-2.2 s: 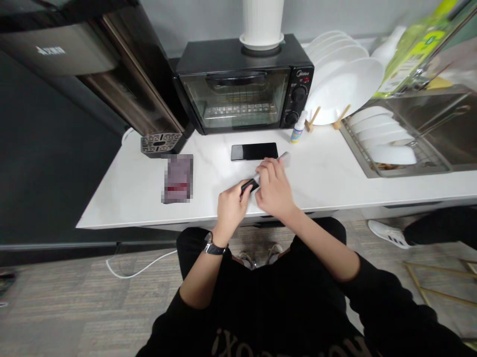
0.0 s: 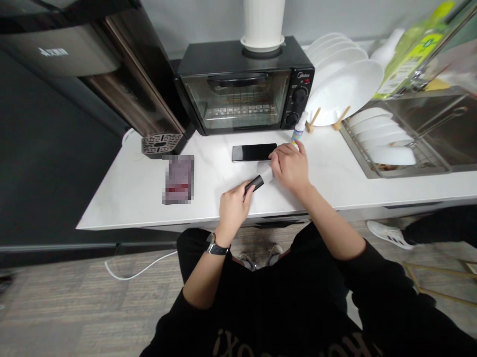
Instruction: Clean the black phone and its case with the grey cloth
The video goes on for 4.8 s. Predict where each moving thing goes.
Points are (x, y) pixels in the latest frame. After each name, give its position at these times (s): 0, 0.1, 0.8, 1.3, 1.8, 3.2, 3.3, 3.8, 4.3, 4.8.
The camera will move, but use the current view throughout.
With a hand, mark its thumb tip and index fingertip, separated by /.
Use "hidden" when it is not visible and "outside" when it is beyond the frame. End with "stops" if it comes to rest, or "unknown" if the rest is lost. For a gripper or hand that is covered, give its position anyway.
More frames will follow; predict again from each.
black phone in dark case: (257, 181) (256, 183) (273, 172) (261, 179) (267, 175) (259, 184) (263, 178) (268, 175) (271, 169) (266, 177)
grey cloth: (267, 172) (264, 172) (268, 173) (271, 168) (249, 185) (256, 176) (269, 166) (249, 187) (235, 196) (249, 184)
left hand: (253, 187)/(254, 184) (253, 188)/(254, 185) (247, 191)/(251, 190) (252, 188)/(253, 185) (246, 193)/(247, 195) (251, 189)/(251, 189) (253, 188)/(253, 185) (249, 192)/(249, 194) (245, 194)/(246, 198) (249, 191)/(250, 194)
right hand: (270, 155)/(267, 160) (269, 156)/(262, 158) (230, 202)/(226, 181) (272, 155)/(268, 157) (251, 171)/(249, 173) (256, 165)/(260, 173) (269, 154)/(270, 163) (247, 175)/(251, 181) (234, 183)/(237, 189) (252, 171)/(250, 178)

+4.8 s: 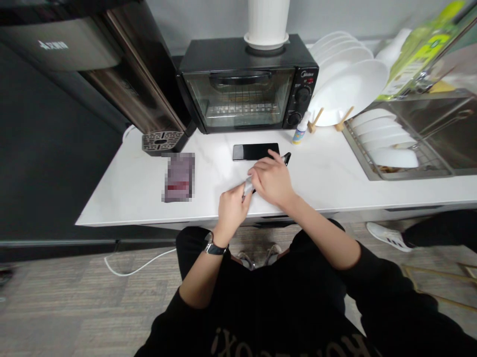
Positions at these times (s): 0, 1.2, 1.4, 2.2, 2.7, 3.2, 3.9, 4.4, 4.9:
black phone in dark case: (266, 177) (266, 175) (275, 169) (263, 178) (262, 182) (263, 177) (263, 179) (263, 178) (248, 177)
grey cloth: (249, 183) (248, 185) (243, 195) (269, 165) (264, 172) (251, 183) (270, 164) (248, 180) (262, 175)
left hand: (249, 191)/(250, 193) (249, 190)/(249, 194) (249, 194)/(248, 197) (252, 188)/(253, 186) (251, 190)/(252, 188) (248, 191)/(248, 194) (252, 188)/(253, 188) (249, 190)/(247, 194) (242, 168)/(235, 166)
right hand: (252, 170)/(250, 177) (254, 168)/(252, 176) (245, 182)/(248, 187) (272, 157)/(267, 164) (268, 164)/(264, 170) (255, 171)/(253, 175) (272, 155)/(267, 163) (250, 170)/(251, 176) (266, 174)/(266, 181)

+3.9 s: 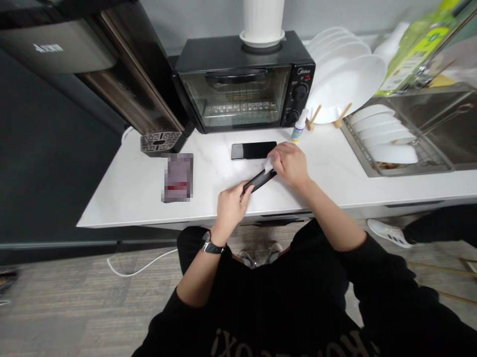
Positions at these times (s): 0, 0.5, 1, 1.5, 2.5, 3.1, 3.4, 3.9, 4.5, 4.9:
black phone in dark case: (262, 178) (262, 177) (248, 176) (260, 181) (254, 186) (252, 183) (253, 183) (252, 182) (251, 179) (250, 183)
grey cloth: (269, 163) (247, 179) (261, 174) (300, 145) (270, 164) (270, 164) (266, 162) (266, 161) (265, 159) (266, 164)
left hand: (251, 187)/(252, 187) (248, 189)/(247, 193) (241, 167)/(234, 166) (248, 182)/(252, 168) (248, 184)/(249, 172) (245, 183)/(247, 171) stops
right hand: (271, 154)/(266, 162) (249, 169)/(250, 175) (265, 173)/(265, 180) (308, 153)/(288, 151) (273, 163)/(276, 173) (273, 165)/(272, 170) (267, 160)/(274, 168) (266, 159)/(273, 168) (268, 159)/(265, 160) (266, 159)/(271, 168)

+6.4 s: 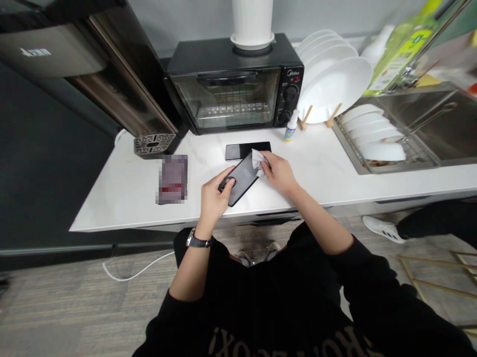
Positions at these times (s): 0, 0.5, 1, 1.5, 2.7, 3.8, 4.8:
black phone in dark case: (241, 178) (243, 180) (241, 177) (245, 182) (244, 180) (267, 173) (264, 173)
grey cloth: (258, 161) (258, 160) (258, 161) (261, 163) (260, 162) (258, 180) (228, 200)
left hand: (234, 180)/(235, 169) (237, 181)/(236, 169) (234, 180)/(234, 168) (239, 182)/(239, 170) (237, 182)/(237, 170) (242, 191)/(245, 192) (245, 192)/(246, 194)
right hand: (262, 161)/(259, 159) (264, 160)/(259, 157) (263, 161)/(259, 159) (264, 160)/(263, 161) (263, 163)/(256, 157) (235, 196)/(227, 184) (224, 211)/(228, 185)

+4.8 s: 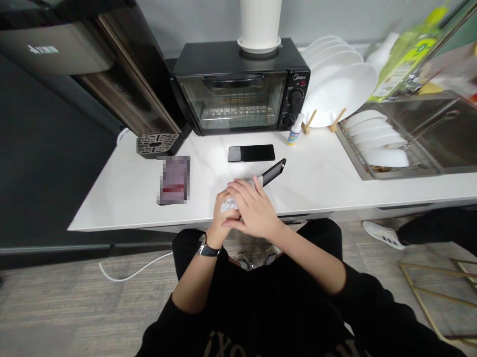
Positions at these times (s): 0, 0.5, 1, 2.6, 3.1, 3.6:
grey cloth: (232, 202) (235, 201) (246, 190) (241, 192) (233, 198) (248, 188)
right hand: (227, 214)/(232, 187) (230, 208)/(230, 185) (235, 196)/(229, 184) (239, 188)/(241, 177) (225, 203)/(226, 182) (228, 207)/(227, 186)

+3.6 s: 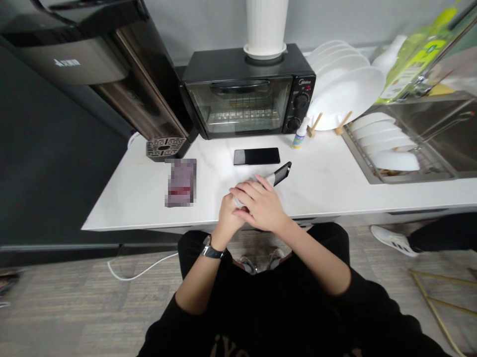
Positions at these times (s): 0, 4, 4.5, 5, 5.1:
black phone in dark case: hidden (259, 190) (259, 189) (272, 177) (256, 191)
grey cloth: (252, 191) (268, 181) (265, 180) (247, 200) (260, 186)
right hand: (233, 210)/(232, 189) (261, 160)/(262, 163) (254, 162)/(258, 166) (228, 186)/(235, 177) (248, 166)/(253, 165)

